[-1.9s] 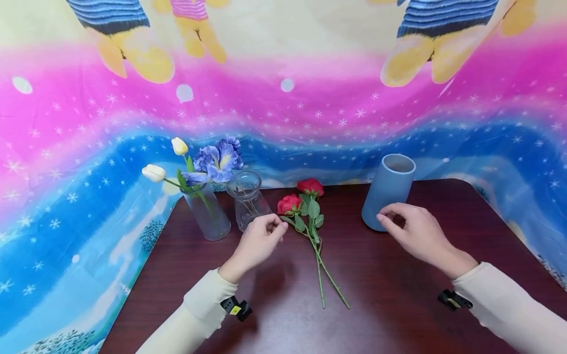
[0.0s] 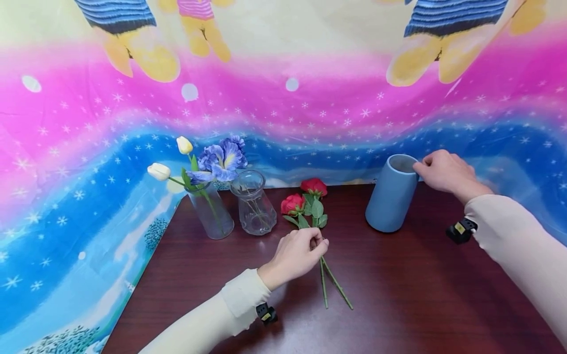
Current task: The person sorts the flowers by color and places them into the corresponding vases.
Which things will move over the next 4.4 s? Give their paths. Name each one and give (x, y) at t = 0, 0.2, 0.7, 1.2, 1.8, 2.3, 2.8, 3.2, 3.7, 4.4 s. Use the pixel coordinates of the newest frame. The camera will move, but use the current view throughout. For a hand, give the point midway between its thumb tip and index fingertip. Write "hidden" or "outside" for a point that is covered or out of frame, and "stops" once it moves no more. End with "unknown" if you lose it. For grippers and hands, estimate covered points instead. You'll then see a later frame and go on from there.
blue ceramic vase: (392, 195) (392, 195) (395, 201) (405, 211) (413, 233) (413, 239) stops
left hand: (328, 247) (328, 247) (326, 245) (323, 246) (320, 252) (315, 250) (314, 253) (313, 253) (309, 248) (315, 248)
right hand: (428, 170) (429, 171) (430, 175) (447, 185) (453, 209) (457, 214) (453, 215) stops

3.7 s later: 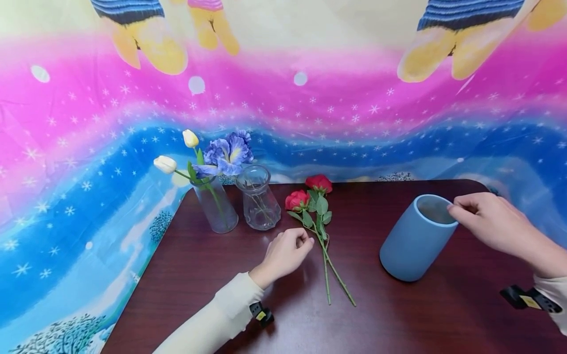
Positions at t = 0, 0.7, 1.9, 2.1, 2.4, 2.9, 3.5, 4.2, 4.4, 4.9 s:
red rose: (311, 224) (311, 224) (311, 224) (308, 223) (310, 224) (315, 222) (322, 209) (337, 183) (345, 173) (361, 142)
left hand: (314, 245) (320, 246) (323, 245) (323, 245) (325, 247) (330, 248) (334, 237) (350, 213) (358, 203) (377, 174)

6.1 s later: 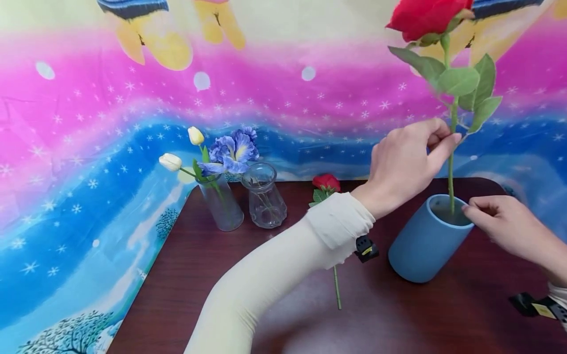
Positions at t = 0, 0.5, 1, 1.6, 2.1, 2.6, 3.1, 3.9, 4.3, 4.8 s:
red rose: (455, 106) (440, 145) (450, 167) (446, 177) (447, 191) stops
left hand: (464, 141) (447, 178) (453, 200) (448, 213) (449, 209) (433, 210) (404, 215) (355, 214) (334, 222) (332, 236)

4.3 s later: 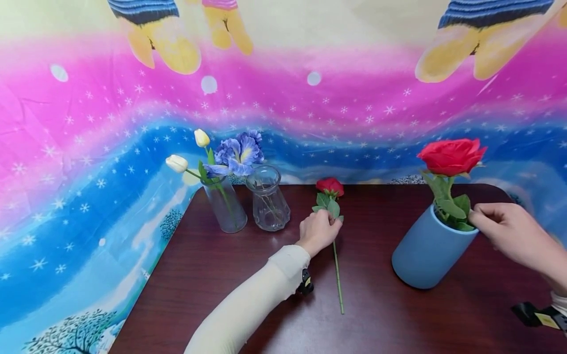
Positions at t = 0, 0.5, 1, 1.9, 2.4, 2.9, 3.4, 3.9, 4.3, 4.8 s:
red rose: (333, 211) (333, 211) (334, 228) (337, 228) (348, 229) (344, 216) (348, 203) (346, 186) (353, 171) (364, 151)
left hand: (338, 225) (336, 240) (336, 242) (337, 243) (350, 246) (349, 234) (353, 224) (358, 209) (363, 197) (375, 181)

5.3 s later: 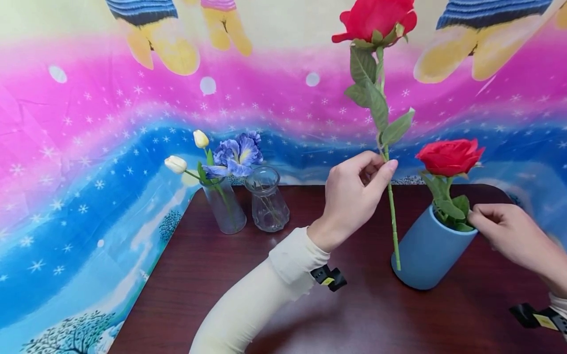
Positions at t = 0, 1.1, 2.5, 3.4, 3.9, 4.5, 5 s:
red rose: (384, 131) (431, 96) (452, 170) (447, 184) (452, 185) stops
left hand: (397, 167) (445, 131) (454, 203) (445, 220) (448, 220) (435, 217) (415, 224)

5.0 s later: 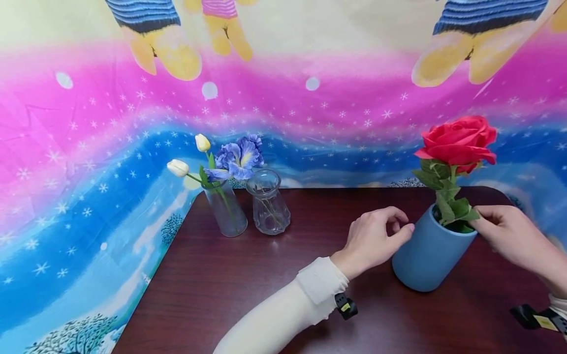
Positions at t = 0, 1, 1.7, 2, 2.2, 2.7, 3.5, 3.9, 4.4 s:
blue ceramic vase: (432, 249) (432, 249) (432, 249) (432, 248) (433, 248) (427, 239) (414, 216) (406, 206) (401, 201)
left hand: (414, 225) (377, 234) (361, 245) (355, 250) (350, 251) (345, 248) (341, 248) stops
right hand: (481, 224) (480, 224) (467, 223) (479, 231) (479, 228) (473, 218) (455, 191) (447, 182) (439, 177)

